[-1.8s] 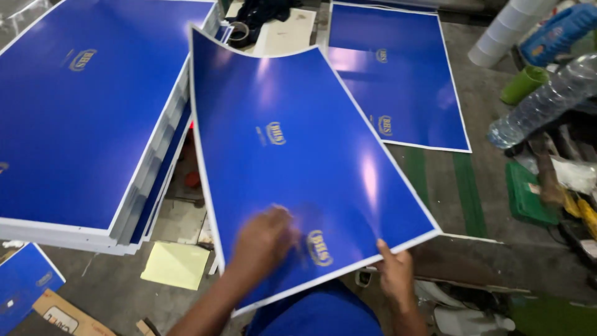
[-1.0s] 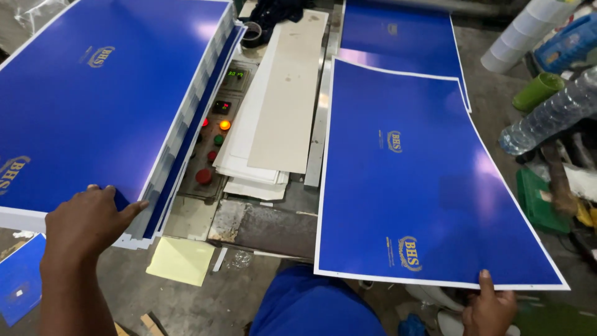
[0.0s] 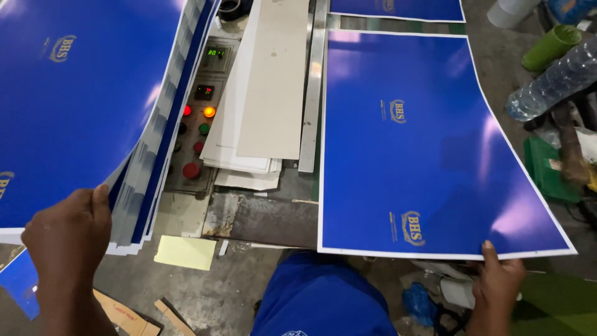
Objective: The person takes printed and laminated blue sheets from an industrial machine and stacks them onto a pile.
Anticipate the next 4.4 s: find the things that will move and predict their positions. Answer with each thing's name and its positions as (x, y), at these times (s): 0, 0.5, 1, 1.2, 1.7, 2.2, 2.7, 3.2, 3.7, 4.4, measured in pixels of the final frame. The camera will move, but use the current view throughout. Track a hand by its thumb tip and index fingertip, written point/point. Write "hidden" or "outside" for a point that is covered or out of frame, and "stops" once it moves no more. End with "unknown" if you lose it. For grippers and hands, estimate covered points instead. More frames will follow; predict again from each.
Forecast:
blue printed sheet: (420, 145) (402, 99) outside stops
blue printed sheet: (65, 98) (55, 101) (90, 135) (130, 147) (199, 151) (338, 136) (418, 158) (405, 130) outside outside
blue printed sheet: hidden hidden outside outside outside outside outside (42, 103) outside (196, 158)
left hand: (100, 190)/(92, 210) (109, 198)/(108, 202) (213, 204)/(204, 211) (286, 206)/(282, 205) (315, 251)/(312, 226) (175, 198)/(152, 185) (123, 200)/(112, 194) (91, 184)/(83, 204) (34, 174)/(38, 180) (343, 241)/(339, 224)
right hand: (487, 242)/(491, 240) (455, 165)/(456, 161) (381, 206)/(383, 191) (320, 235)/(314, 212) (342, 212)/(336, 214) (432, 221)/(434, 216) (507, 259)/(510, 250) (479, 216)/(479, 211) (462, 224)/(471, 213) (335, 248)/(329, 232)

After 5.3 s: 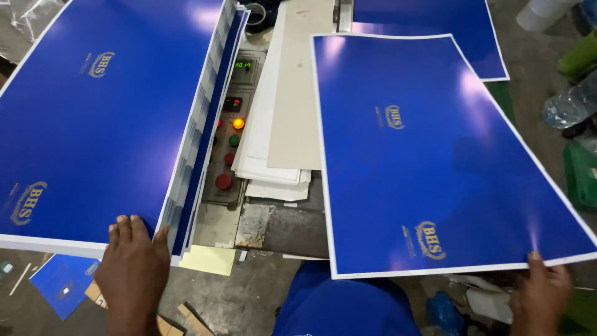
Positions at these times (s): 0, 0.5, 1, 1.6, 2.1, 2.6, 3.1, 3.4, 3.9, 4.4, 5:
blue printed sheet: (424, 154) (462, 163) (451, 133) (399, 32) stops
blue printed sheet: (98, 117) (101, 101) (103, 128) (130, 140) (229, 157) (328, 144) (437, 172) (450, 181) (426, 159) (403, 33) (403, 33)
blue printed sheet: hidden hidden outside outside outside outside outside outside (87, 116) (62, 203) (247, 181)
left hand: (160, 226)/(130, 217) (87, 204)/(78, 212) (156, 197)/(151, 204) (248, 200)/(245, 201) (362, 227)/(354, 220) (249, 228)/(248, 215) (156, 221)/(120, 229) (148, 223)/(129, 223) (100, 187)/(82, 205) (239, 200)/(244, 197) (374, 267)/(370, 236)
right hand: (530, 257)/(531, 255) (557, 287)/(555, 281) (506, 223)/(508, 218) (419, 223)/(422, 208) (350, 236)/(347, 228) (421, 232)/(417, 235) (534, 285)/(542, 272) (549, 295)/(557, 282) (504, 251)/(507, 248) (461, 242)/(465, 229) (387, 232)/(382, 228)

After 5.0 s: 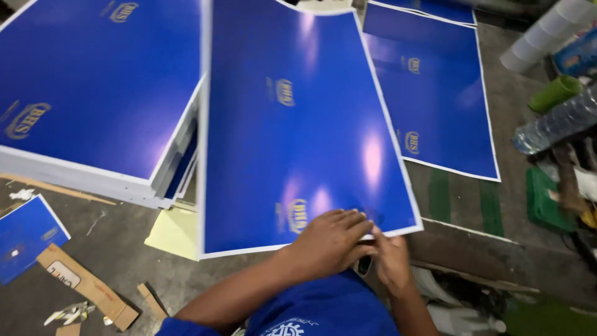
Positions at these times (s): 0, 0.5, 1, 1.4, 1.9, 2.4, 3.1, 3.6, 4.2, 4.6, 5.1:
blue printed sheet: (294, 135) (387, 157) (430, 174) (435, 168) (435, 155) (447, 3) stops
blue printed sheet: (98, 75) (98, 75) (115, 59) (118, 41) (189, 74) (153, 97) (249, 139) (339, 136) (419, 149) (419, 160) (413, 157)
left hand: (370, 252)/(369, 223) (158, 172)/(107, 168) (150, 160)/(134, 179) (108, 108)/(86, 126) (233, 153)/(222, 160) (204, 136)/(198, 141) (368, 200)/(362, 183) (276, 155)/(272, 142) (191, 133)/(170, 126) (167, 189)/(145, 191) (134, 193)/(123, 197)
right hand: (375, 229)/(370, 226) (482, 256)/(485, 248) (533, 288)/(534, 279) (515, 286)/(516, 277) (484, 269)/(485, 267) (467, 244)/(466, 240) (341, 211)/(333, 207) (415, 206)/(415, 201) (470, 233)/(471, 224) (475, 245)/(479, 236) (465, 247)/(470, 239)

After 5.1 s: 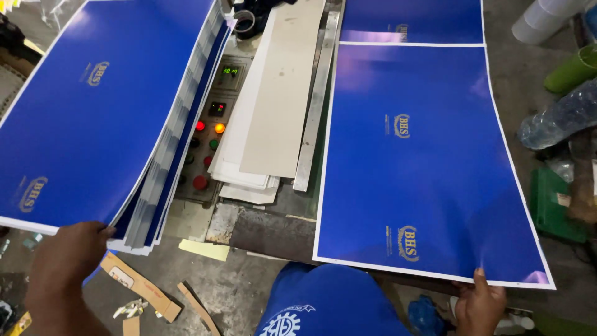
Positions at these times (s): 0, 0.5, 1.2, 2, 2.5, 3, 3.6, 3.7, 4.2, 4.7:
blue printed sheet: (420, 159) (412, 132) (418, 24) (418, 24) (418, 24) (418, 24) (418, 24) (418, 24) hidden hidden
blue printed sheet: (93, 112) (84, 86) (246, 152) hidden hidden hidden (407, 134) (408, 125) (411, 5) (411, 5)
blue printed sheet: hidden (58, 151) (58, 151) (58, 151) (58, 151) (58, 151) (88, 118) (81, 117) (127, 142) (196, 153)
left hand: (110, 234)/(103, 237) (37, 200)/(26, 210) (370, 227)/(369, 217) (181, 176)/(171, 178) (189, 176)/(166, 178) (180, 200)/(168, 195) (97, 204)/(93, 218) (77, 194)/(77, 208) (243, 183)/(239, 187) (298, 224)/(292, 201)
right hand: (477, 269)/(484, 258) (456, 233)/(459, 226) (352, 235)/(353, 216) unknown

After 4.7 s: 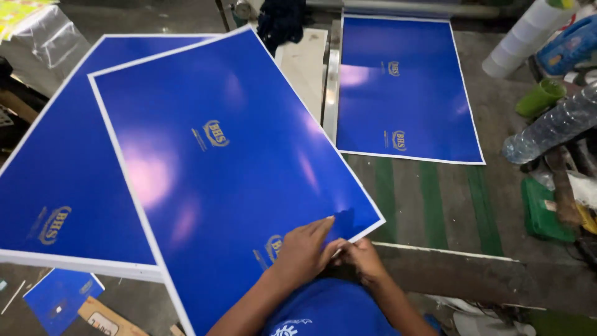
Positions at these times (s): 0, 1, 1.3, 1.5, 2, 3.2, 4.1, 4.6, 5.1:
blue printed sheet: (233, 177) (414, 181) (422, 187) (422, 180) (438, 158) (438, 40) stops
blue printed sheet: (65, 173) (98, 139) (111, 129) (175, 149) (307, 181) (419, 174) (445, 180) (445, 173) (435, 147)
blue printed sheet: hidden hidden (95, 162) (95, 162) (95, 162) (95, 162) (130, 113) (186, 141) (175, 152)
blue printed sheet: hidden hidden hidden hidden hidden hidden hidden (213, 217) (209, 199)
left hand: (337, 240)/(330, 218) (142, 243)/(136, 253) (116, 219)/(105, 237) (225, 216)/(219, 222) (325, 223)/(318, 221) (195, 252)/(160, 263) (85, 215)/(79, 223) (199, 216)/(193, 219) (190, 209)/(184, 209)
right hand: (341, 241)/(336, 245) (490, 275)/(491, 268) (491, 281)/(493, 275) (478, 275)/(479, 270) (467, 238)/(463, 233) (477, 232)/(474, 228) (514, 289)/(511, 285) (494, 278)/(491, 277) (473, 228)/(470, 225)

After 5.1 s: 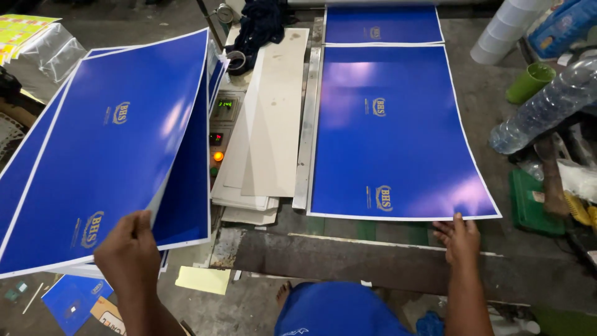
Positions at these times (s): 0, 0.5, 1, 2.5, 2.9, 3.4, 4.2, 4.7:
blue printed sheet: (392, 135) (341, 18) (341, 18) (341, 18) (341, 18) (341, 18) hidden hidden
blue printed sheet: (107, 159) (150, 182) (199, 177) (393, 157) (371, 134) (327, 90) stops
blue printed sheet: (185, 201) (94, 267) (124, 230) (152, 157) (150, 157) (161, 166) (323, 176) (410, 174)
left hand: (147, 213)/(142, 214) (299, 209)/(302, 202) (335, 236)/(336, 216) (205, 207)/(203, 205) (218, 202)/(215, 201) (242, 212)/(238, 204) (191, 214)/(181, 208) (150, 241)/(129, 253)
right hand: (458, 215)/(456, 213) (351, 234)/(348, 217) (359, 222)/(353, 217) (492, 277)/(491, 272) (464, 236)/(465, 230) (417, 213)/(418, 204) (403, 240)/(400, 234) (484, 265)/(488, 251)

